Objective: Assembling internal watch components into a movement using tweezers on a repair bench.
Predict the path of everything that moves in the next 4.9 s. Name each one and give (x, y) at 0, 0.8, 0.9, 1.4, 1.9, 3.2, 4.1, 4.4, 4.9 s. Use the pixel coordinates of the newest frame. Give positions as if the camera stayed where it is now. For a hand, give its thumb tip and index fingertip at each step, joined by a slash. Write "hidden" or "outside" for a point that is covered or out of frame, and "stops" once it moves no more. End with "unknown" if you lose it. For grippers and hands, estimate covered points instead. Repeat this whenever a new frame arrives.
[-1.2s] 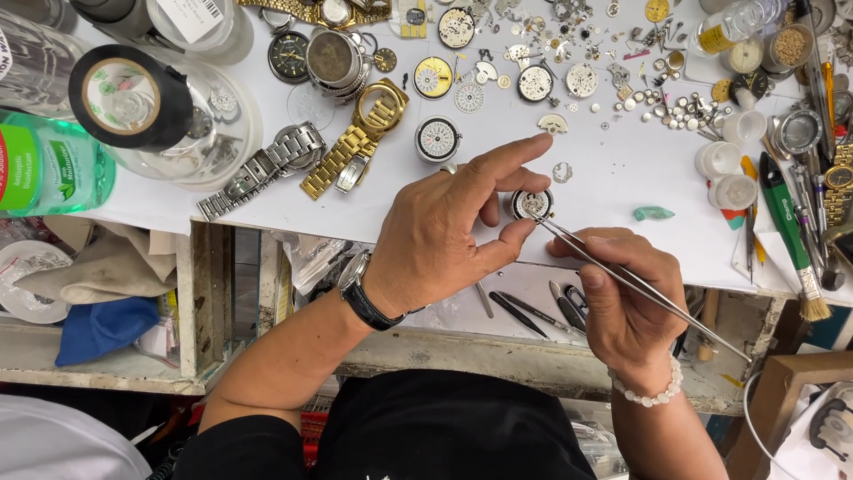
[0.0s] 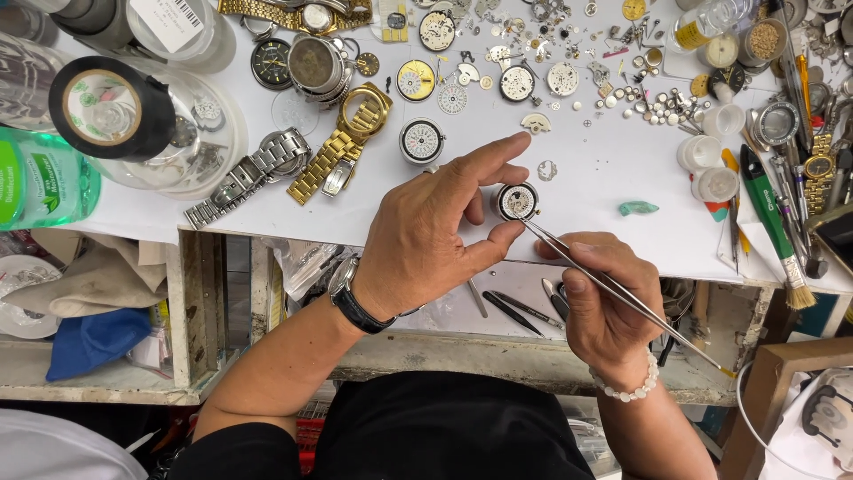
long steel tweezers: (624, 295) (720, 289) (681, 279) (774, 278) (763, 266) (617, 276) (616, 283) stops
small precision screwdriver: (734, 231) (748, 241) (750, 242) (756, 247) hidden (468, 193) (486, 195) stops
left hand: (513, 227)/(517, 147) (542, 235)/(521, 144) (541, 242)/(516, 156) (529, 255)/(512, 202) (512, 310)/(494, 262) (495, 200)/(494, 184) (507, 201)/(506, 185) stops
right hand: (575, 275)/(577, 250) (705, 243)/(715, 231) (669, 250)/(676, 236) (752, 248)/(767, 244) (752, 244)/(757, 232) (581, 255)/(593, 230) (561, 250)/(572, 231) stops

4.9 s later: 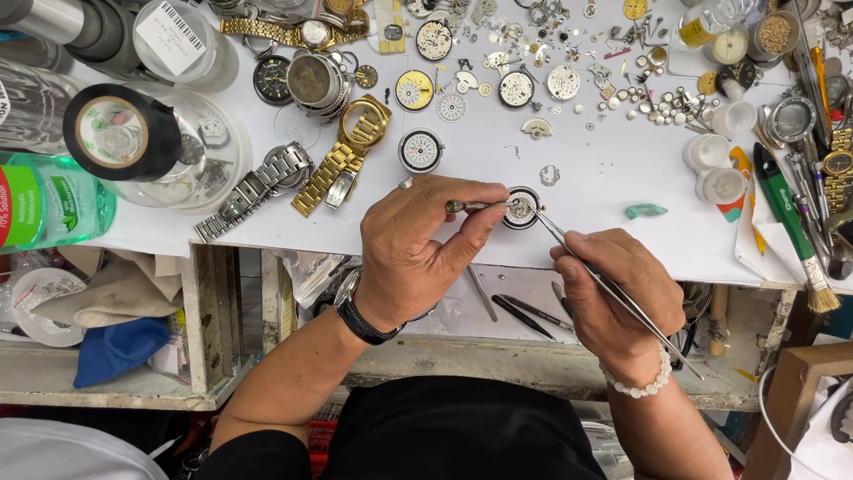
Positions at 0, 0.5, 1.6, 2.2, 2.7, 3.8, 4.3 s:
long steel tweezers: (618, 293) (615, 292) (611, 292) (612, 292) (612, 294) (597, 305) (592, 300)
right hand: (565, 257)/(571, 239) (560, 254)/(570, 237) (558, 254)/(563, 240) (561, 258)/(566, 242) (562, 258)/(567, 243) (553, 271)/(558, 260) (551, 264)/(554, 256)

